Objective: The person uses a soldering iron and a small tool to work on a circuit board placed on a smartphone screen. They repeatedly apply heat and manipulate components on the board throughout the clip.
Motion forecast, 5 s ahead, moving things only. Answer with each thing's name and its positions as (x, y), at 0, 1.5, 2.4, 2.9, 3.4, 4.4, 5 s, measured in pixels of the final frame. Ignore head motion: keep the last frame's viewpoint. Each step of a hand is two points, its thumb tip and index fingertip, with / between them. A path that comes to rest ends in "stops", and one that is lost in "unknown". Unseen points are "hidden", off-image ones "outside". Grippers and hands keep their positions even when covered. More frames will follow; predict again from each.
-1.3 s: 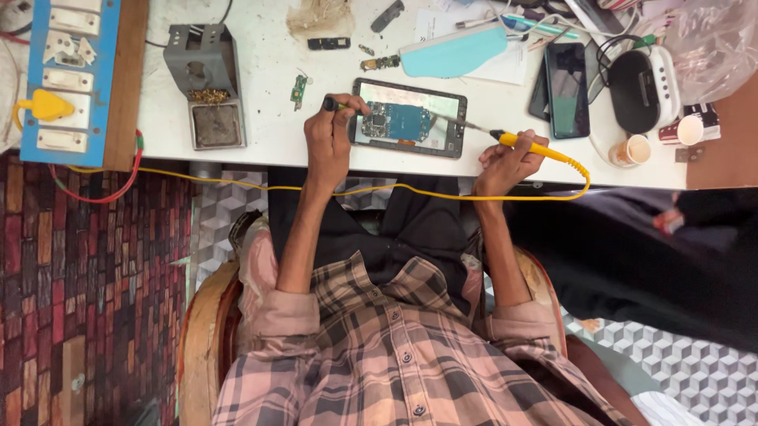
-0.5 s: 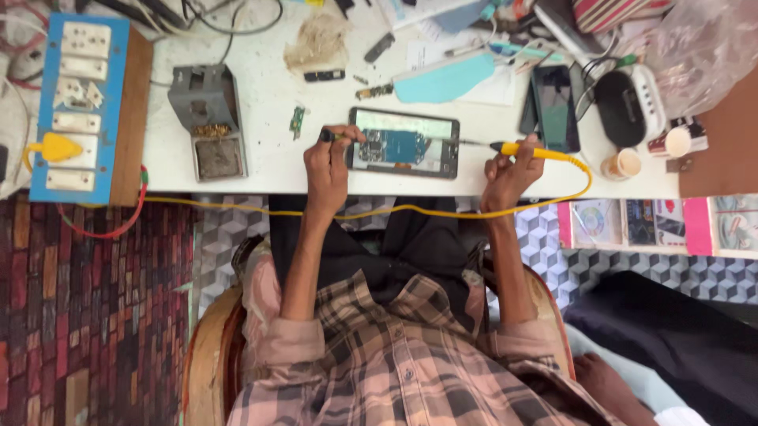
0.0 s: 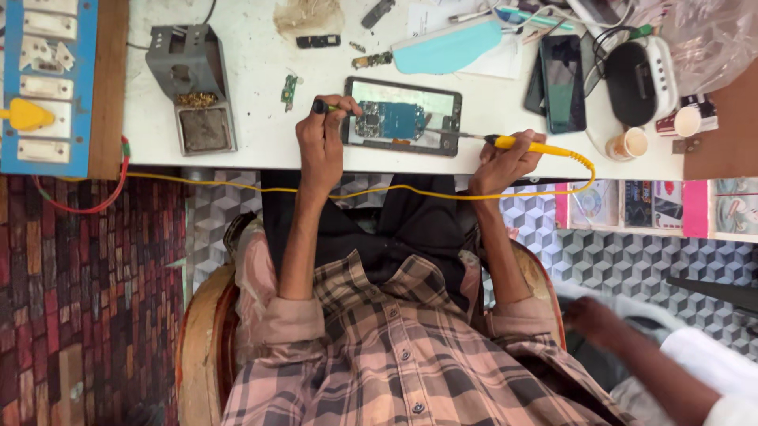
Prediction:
yellow soldering iron: (503, 142) (502, 141) (493, 137) (484, 124) (506, 133) (507, 143) (505, 143)
right hand: (532, 132)/(517, 141) (533, 133)/(516, 143) (518, 121)/(510, 130) (473, 101)/(483, 128) (536, 113)/(522, 130) (536, 129)/(521, 139) (536, 130)/(522, 141)

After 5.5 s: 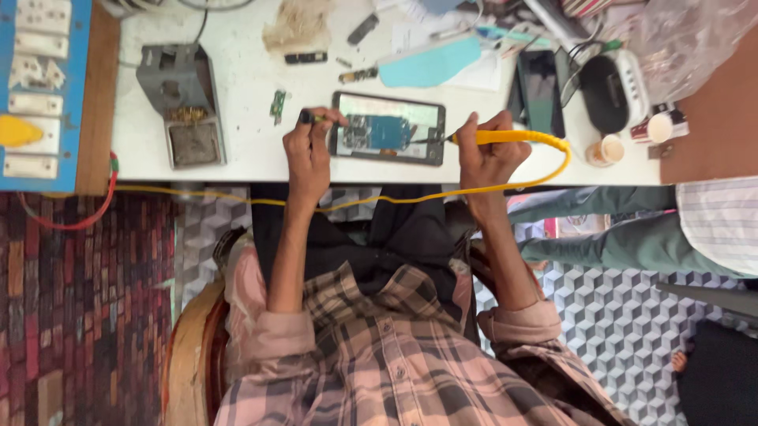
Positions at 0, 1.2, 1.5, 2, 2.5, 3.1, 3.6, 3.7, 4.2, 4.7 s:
yellow soldering iron: (481, 137) (476, 125) (485, 126) (478, 124) (494, 123) (497, 128) (500, 99) (493, 109) (501, 131) (488, 135)
right hand: (470, 116)/(480, 140) (456, 118)/(465, 125) (470, 113)/(476, 129) (458, 116)/(473, 129) (479, 109)/(481, 127) (512, 114)/(502, 123) (519, 99)/(502, 94) (516, 105)/(495, 104) (529, 123)/(504, 130) (511, 122)/(492, 132)

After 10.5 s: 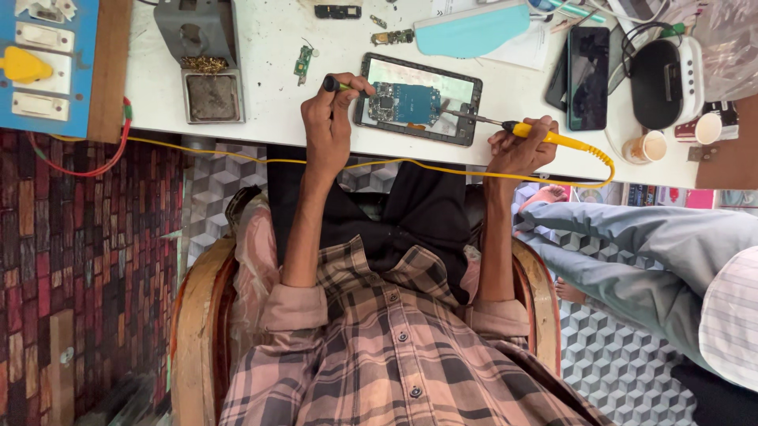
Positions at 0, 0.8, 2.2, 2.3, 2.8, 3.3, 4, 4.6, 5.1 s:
yellow soldering iron: (522, 129) (523, 124) (526, 112) (522, 102) (532, 110) (527, 118) (515, 115) (520, 124) (521, 131)
small black and green screwdriver: (341, 86) (340, 85) (337, 88) (337, 86) (337, 82) (339, 84) (339, 87) (334, 90) (358, 99)
left hand: (350, 84)/(363, 83) (350, 84)/(361, 83) (349, 87)/(360, 86) (348, 87)/(360, 85) (346, 80)/(358, 81) (348, 83)/(360, 85) (347, 82)/(360, 85) (346, 88)/(355, 90) (333, 94)/(339, 106)
right hand: (551, 120)/(526, 128) (553, 117)/(528, 121) (532, 89)/(519, 113) (524, 76)/(518, 107) (560, 98)/(542, 106) (550, 110)/(536, 118) (542, 102)/(525, 112) (549, 115)/(528, 124) (547, 127)/(529, 129)

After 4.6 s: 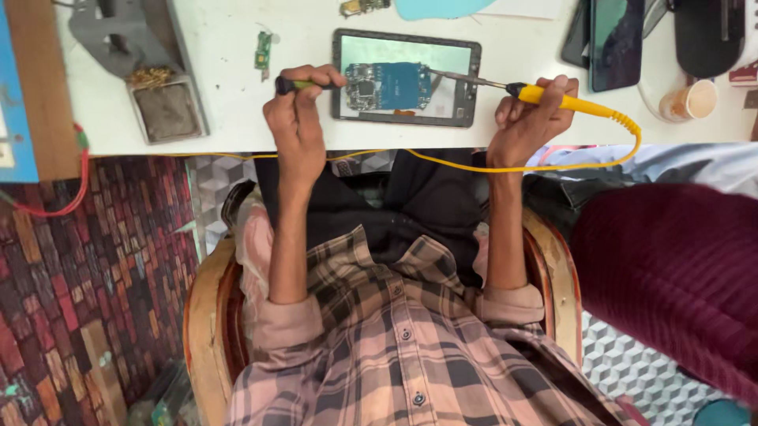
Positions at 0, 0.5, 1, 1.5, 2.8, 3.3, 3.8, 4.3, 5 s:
yellow soldering iron: (532, 93) (534, 101) (528, 92) (529, 86) (523, 84) (526, 79) (523, 85) stops
small black and green screwdriver: (298, 85) (333, 88) (281, 79) (295, 75) (294, 77) stops
left hand: (311, 81)/(324, 81) (301, 88)/(312, 98) (299, 78)/(312, 81) (304, 76)/(318, 79) (304, 73)/(320, 73) (304, 73)/(317, 74) (304, 74)/(320, 75) (303, 77)/(319, 72) (309, 76)/(325, 76)
right hand: (567, 80)/(542, 91) (565, 94)/(544, 96) (563, 78)/(539, 88) (563, 73)/(540, 84) (556, 69)/(534, 80) (556, 69)/(535, 79) (558, 74)/(531, 82) (554, 69)/(528, 79) (551, 69)/(531, 81)

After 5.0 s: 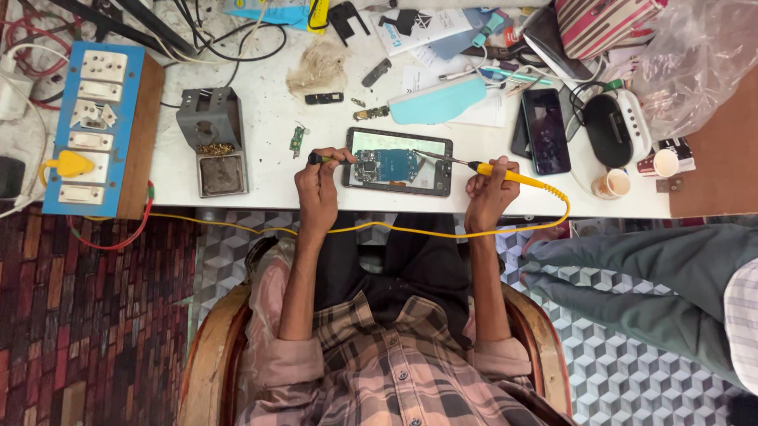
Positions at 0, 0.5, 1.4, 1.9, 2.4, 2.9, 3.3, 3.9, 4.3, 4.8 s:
yellow soldering iron: (486, 169) (500, 164) (500, 164) (519, 173) (497, 173) (493, 174) (493, 175) (493, 177) (489, 175) (479, 174)
right hand: (506, 160)/(494, 169) (525, 161)/(502, 159) (525, 157)/(502, 162) (539, 161)/(523, 171) (522, 160)/(500, 166) (515, 161)/(498, 169) (516, 160)/(499, 170) (514, 164)/(497, 171) (505, 160)/(495, 173) (467, 159)/(470, 173)

